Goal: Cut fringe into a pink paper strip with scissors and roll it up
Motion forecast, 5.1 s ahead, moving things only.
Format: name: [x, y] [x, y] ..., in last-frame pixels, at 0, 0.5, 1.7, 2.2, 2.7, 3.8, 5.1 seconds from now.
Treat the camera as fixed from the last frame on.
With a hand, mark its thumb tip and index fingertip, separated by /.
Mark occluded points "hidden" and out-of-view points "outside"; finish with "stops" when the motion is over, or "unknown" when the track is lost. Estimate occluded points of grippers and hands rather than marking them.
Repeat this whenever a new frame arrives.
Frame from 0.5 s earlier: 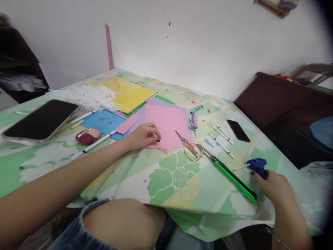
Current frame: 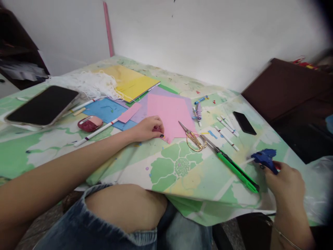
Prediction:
blue hot glue gun: [265, 159] hidden [211, 118] [206, 124] [204, 127] [200, 133] [200, 132]
left hand: [162, 134]/[162, 135] [163, 132]/[163, 133] [164, 132]/[165, 134] [169, 133]/[170, 133] [171, 133]/[170, 131] [171, 128]/[167, 125] [170, 128]/[167, 124]

